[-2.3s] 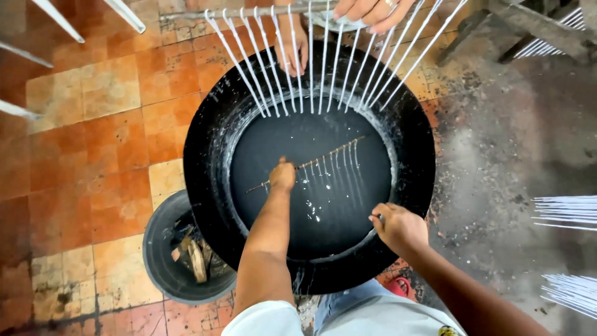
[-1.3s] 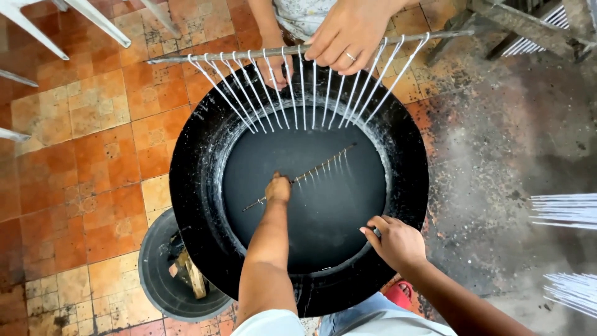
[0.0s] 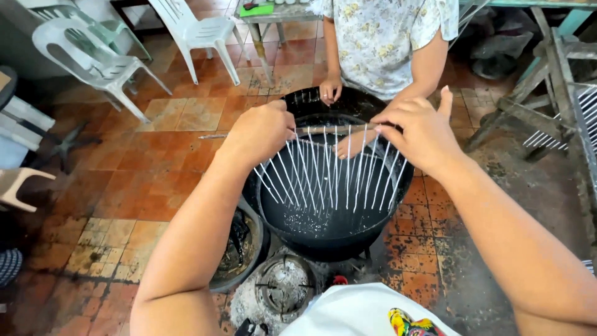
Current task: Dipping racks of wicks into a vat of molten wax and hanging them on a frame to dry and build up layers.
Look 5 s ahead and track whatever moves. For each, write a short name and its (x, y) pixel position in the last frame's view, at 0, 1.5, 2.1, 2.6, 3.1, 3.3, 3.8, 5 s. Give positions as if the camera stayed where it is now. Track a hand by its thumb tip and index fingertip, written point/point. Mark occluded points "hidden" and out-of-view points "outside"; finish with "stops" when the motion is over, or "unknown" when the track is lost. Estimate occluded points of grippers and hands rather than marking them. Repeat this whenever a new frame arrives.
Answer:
wooden rod with white wicks: (326, 142) (327, 144) (323, 172) (329, 184) (329, 185) (330, 182) (330, 184) (322, 138)
left hand: (291, 135)/(292, 131) (288, 143)/(288, 128) (293, 175)/(292, 171) (308, 186)/(308, 184) (312, 183)/(311, 186) (315, 180)/(314, 181) (314, 180)/(313, 183) (283, 131)/(281, 130)
right hand: (378, 128)/(376, 122) (376, 127)/(378, 123) (380, 156)/(375, 146) (373, 198)/(363, 188) (371, 207)/(364, 201) (372, 205)/(364, 200) (373, 206)/(366, 201) (351, 124)/(351, 118)

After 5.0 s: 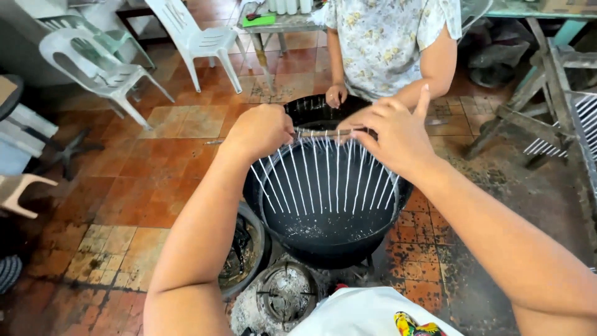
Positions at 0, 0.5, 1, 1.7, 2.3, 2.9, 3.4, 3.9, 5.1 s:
wooden rod with white wicks: (326, 144) (320, 146) (333, 149) (332, 149) (332, 189) (331, 194) (331, 190) (333, 193) (348, 90)
left hand: (288, 137)/(286, 136) (276, 139)/(278, 142) (326, 132)/(327, 132) (286, 145)/(284, 143) (306, 191)/(305, 187) (312, 194)/(313, 195) (315, 190)/(314, 191) (317, 191)/(317, 195) (270, 92)/(269, 97)
right hand: (355, 130)/(355, 125) (347, 135)/(346, 127) (349, 135)/(349, 127) (345, 144)/(345, 133) (390, 186)/(403, 165) (371, 216)/(360, 212) (369, 219)/(360, 216) (370, 214)/(360, 210) (356, 236)/(354, 238)

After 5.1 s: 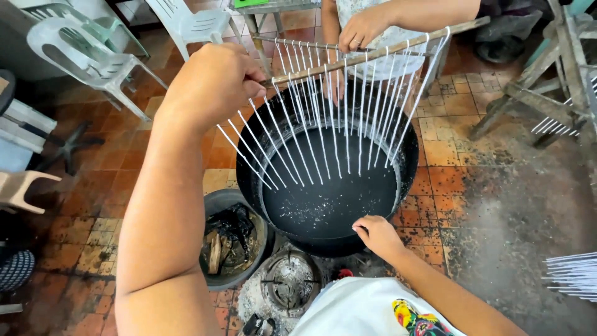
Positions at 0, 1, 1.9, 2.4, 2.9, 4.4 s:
wooden rod with white wicks: (340, 79) (363, 70) outside outside outside outside
left hand: (256, 86)/(256, 90) (267, 71)/(266, 68) (572, 108)/(571, 97) outside outside outside
right hand: (356, 227)/(354, 228) (357, 230)/(353, 227) outside outside outside outside

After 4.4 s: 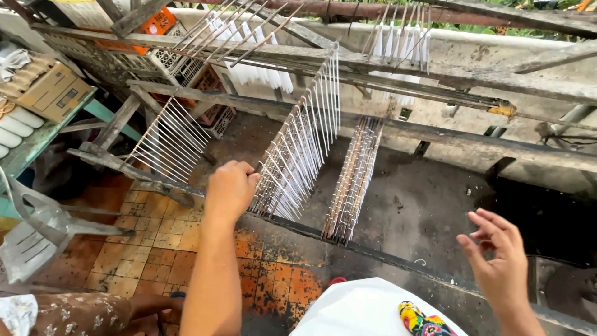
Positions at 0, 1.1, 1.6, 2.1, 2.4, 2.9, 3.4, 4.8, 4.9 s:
wooden rod with white wicks: (300, 119) (315, 166) stops
wooden rod with white wicks: (344, 175) (344, 175) (344, 175) (344, 175) (344, 175) (345, 176) (332, 174) outside outside
left hand: (258, 174)/(253, 178) (298, 209)/(294, 211) (298, 212)/(291, 221) (300, 211)/(288, 221) (323, 221)/(321, 219) (330, 225)/(327, 223) (313, 217)/(315, 221) outside outside
right hand: (462, 240)/(472, 215) (438, 260)/(441, 239) (430, 257)/(434, 238) (428, 257)/(432, 236) (428, 258)/(432, 238) (429, 275)/(431, 252) (441, 286)/(442, 262) outside outside

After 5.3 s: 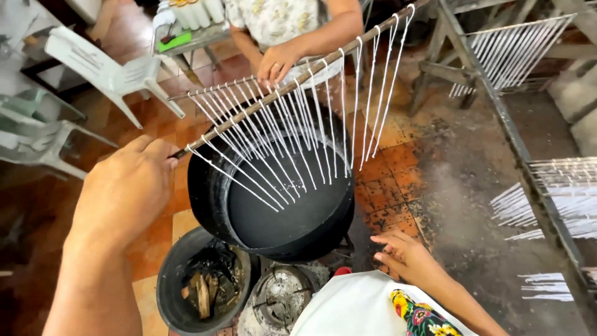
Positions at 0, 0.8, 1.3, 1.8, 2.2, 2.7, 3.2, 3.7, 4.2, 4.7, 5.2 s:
wooden rod with white wicks: (303, 88) (236, 132) (257, 131) (262, 158) (284, 181) (290, 188) (292, 183) (293, 182) (289, 181) (263, 152) (234, 120)
left hand: (167, 161)/(165, 165) (126, 184)/(123, 192) (227, 144)/(211, 139) (246, 171)/(238, 171) (275, 188)/(272, 186) (285, 193)/(284, 193) (284, 187)/(285, 190) (284, 187)/(286, 190) (282, 186)/(282, 187) (254, 160)/(251, 159) (215, 119)/(212, 122)
right hand: (380, 255)/(371, 238) (288, 98)/(285, 89) (288, 106)/(290, 102) (283, 151)/(280, 140) (323, 175)/(315, 167) (331, 181)/(325, 182) (334, 180)/(326, 181) (335, 183)/(327, 181) (331, 181)/(325, 181) (327, 146)/(327, 147) (268, 98)/(268, 87)

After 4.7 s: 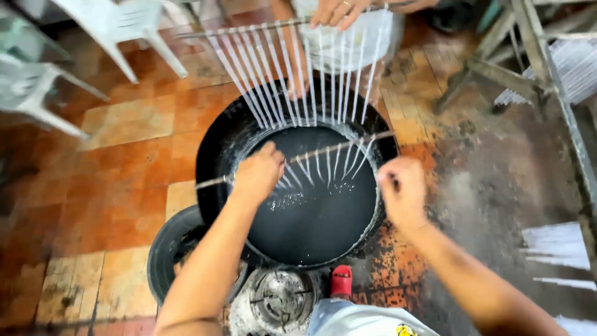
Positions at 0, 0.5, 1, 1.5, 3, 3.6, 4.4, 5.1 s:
wooden rod with white wicks: (297, 161) (293, 140) (296, 124) (283, 116) (305, 159) (300, 197) (301, 184) (299, 184)
left hand: (282, 165)/(278, 163) (257, 133)/(251, 135) (271, 192)/(274, 143) (298, 221)/(291, 174) (294, 151)/(289, 139) (279, 200)/(274, 196) (294, 186)/(293, 187) (292, 188)/(290, 189)
right hand: (381, 170)/(380, 170) (341, 121)/(339, 103) (321, 107)/(332, 102) (297, 91)/(316, 96) (323, 148)/(325, 138) (327, 195)/(324, 167) (348, 224)/(352, 214) (349, 223)/(352, 214)

